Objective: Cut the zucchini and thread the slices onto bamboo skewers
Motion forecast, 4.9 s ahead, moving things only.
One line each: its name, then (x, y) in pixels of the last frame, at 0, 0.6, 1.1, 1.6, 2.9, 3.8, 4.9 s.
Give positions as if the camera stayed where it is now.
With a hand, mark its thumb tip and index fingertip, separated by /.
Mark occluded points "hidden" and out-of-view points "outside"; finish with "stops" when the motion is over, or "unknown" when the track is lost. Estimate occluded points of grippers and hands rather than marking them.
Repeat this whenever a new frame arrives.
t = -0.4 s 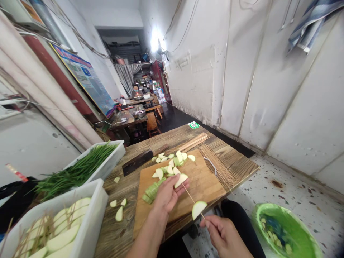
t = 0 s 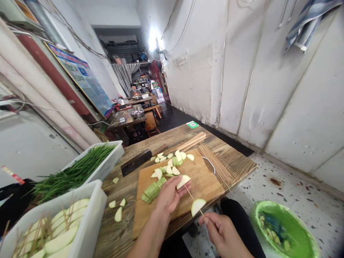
bamboo skewer: (200, 211) (199, 207) (198, 199) (198, 197) (203, 198) (210, 197) (203, 202)
half-moon zucchini slice: (198, 206) (197, 202) (195, 193) (197, 190) (203, 196) (210, 196) (204, 202)
half-moon zucchini slice: (183, 181) (185, 181) (191, 181) (190, 178) (199, 186) (206, 187) (199, 193)
left hand: (181, 177)/(182, 176) (184, 175)/(183, 175) (190, 176)/(190, 177) (196, 183)/(198, 182) (184, 178)/(186, 173) unknown
right hand: (203, 217)/(200, 228) (201, 213)/(199, 224) (199, 204)/(196, 214) (199, 203)/(196, 214) (205, 203)/(202, 211) (212, 201)/(209, 209) (206, 208)/(204, 218)

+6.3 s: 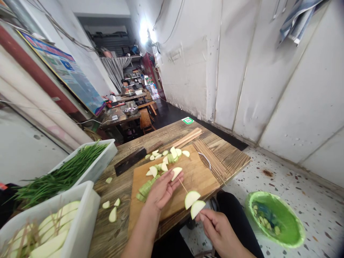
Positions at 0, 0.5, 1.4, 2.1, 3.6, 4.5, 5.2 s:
bamboo skewer: (195, 204) (195, 204) (195, 204) (196, 201) (200, 191) (194, 200) (194, 201)
half-moon zucchini slice: (197, 208) (197, 208) (197, 209) (198, 204) (202, 195) (197, 204) (196, 204)
half-moon zucchini slice: (191, 199) (191, 199) (191, 200) (193, 195) (197, 186) (191, 195) (190, 196)
half-moon zucchini slice: (176, 173) (176, 174) (177, 175) (182, 176) (193, 178) (185, 186) (185, 187)
left hand: (173, 173)/(175, 169) (174, 173)/(176, 171) (175, 174)/(177, 172) (180, 172)/(182, 172) (166, 175)/(165, 174) (175, 171)/(177, 169) (176, 172)/(179, 170)
right hand: (200, 215)/(198, 226) (199, 215)/(197, 226) (199, 216)/(197, 227) (199, 211)/(199, 224) (203, 200)/(201, 210) (200, 209)/(200, 222) (199, 211)/(199, 223)

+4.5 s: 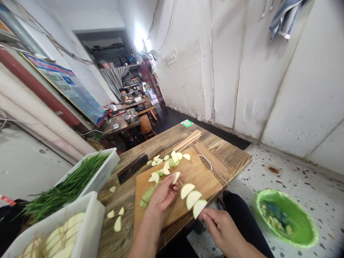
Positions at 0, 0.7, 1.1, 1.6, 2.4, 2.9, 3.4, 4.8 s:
bamboo skewer: (196, 204) (197, 205) (197, 201) (194, 205) (196, 205) (196, 197) (193, 194) (190, 212)
half-moon zucchini slice: (199, 208) (199, 208) (199, 204) (196, 208) (198, 209) (198, 200) (195, 198) (193, 216)
half-moon zucchini slice: (193, 199) (193, 200) (193, 196) (191, 199) (193, 199) (193, 191) (191, 188) (187, 206)
half-moon zucchini slice: (187, 190) (187, 191) (188, 187) (186, 190) (188, 190) (189, 183) (184, 181) (180, 195)
small zucchini slice: (176, 177) (178, 178) (181, 174) (180, 176) (184, 179) (185, 176) (180, 173) (166, 178)
left hand: (176, 176)/(178, 173) (177, 176)/(180, 174) (182, 174)/(185, 174) (179, 174)/(180, 174) (184, 176)/(184, 177) (181, 174)/(186, 174) (178, 184)/(183, 180) (165, 181)/(166, 177)
right hand: (203, 213)/(204, 226) (203, 215)/(204, 227) (202, 212)/(202, 224) (200, 216)/(200, 228) (201, 215)/(201, 229) (200, 208)/(200, 219) (197, 211)/(193, 207) (198, 232)/(193, 237)

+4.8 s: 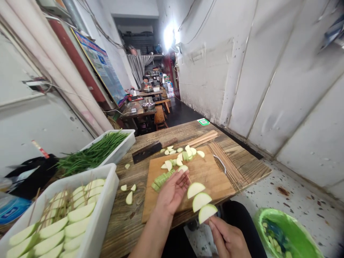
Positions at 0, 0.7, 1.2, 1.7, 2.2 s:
small zucchini slice: (183, 169) (188, 170) (189, 172) (193, 175) (195, 177)
left hand: (182, 172)/(183, 169) (186, 172)/(188, 170) (187, 173)/(188, 171) (192, 177)/(192, 173) (196, 178)/(195, 176)
right hand: (211, 229)/(205, 232) (212, 224)/(210, 236) (212, 223)/(208, 234) (213, 224)/(210, 237) (212, 224)/(208, 233)

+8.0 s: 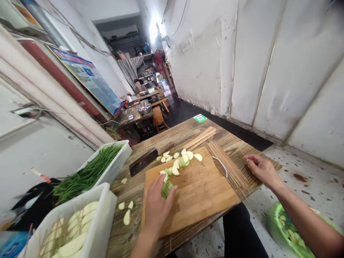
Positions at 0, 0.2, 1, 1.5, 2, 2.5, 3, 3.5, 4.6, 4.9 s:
bamboo skewer: hidden (250, 159) (205, 199) (197, 214) (192, 223) (189, 221) (190, 220) (187, 213) (185, 211) (185, 210)
half-moon zucchini slice: hidden hidden (183, 166) (172, 179) (167, 186) (166, 189) (167, 189) (171, 183) stops
left hand: (173, 186)/(165, 174) (179, 177)/(170, 166) (184, 172)/(184, 164) (171, 182)/(169, 177) (163, 186)/(164, 179) (163, 188)/(164, 182) (164, 189)/(165, 183) (169, 183)/(171, 179) stops
right hand: (247, 160)/(244, 159) (251, 162)/(247, 161) (207, 211)/(201, 199) (200, 227)/(198, 221) (197, 235)/(190, 225) (199, 239)/(187, 228) (199, 237)/(189, 229) (191, 226)/(184, 223) (190, 222)/(183, 218) (190, 221)/(183, 217)

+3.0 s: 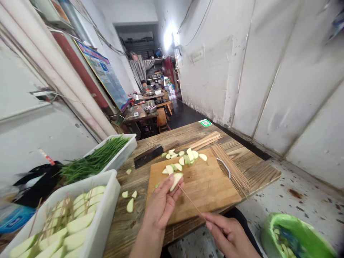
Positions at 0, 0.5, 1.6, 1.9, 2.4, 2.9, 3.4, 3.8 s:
bamboo skewer: (197, 209) (194, 202) (193, 201) stops
half-moon zucchini slice: (176, 180) (180, 175) (181, 174) (182, 175) (185, 175) (185, 176) (187, 177) (188, 178)
left hand: (173, 179)/(175, 174) (178, 174)/(180, 171) (178, 173)/(179, 169) (179, 174)/(179, 171) (182, 174)/(181, 171) (182, 173)/(184, 170) (184, 174)/(185, 171) (187, 176)/(187, 175)
right hand: (206, 223)/(195, 218) (199, 213)/(191, 212) (198, 210)/(189, 208) (198, 209)/(189, 207) (196, 206)/(189, 208) stops

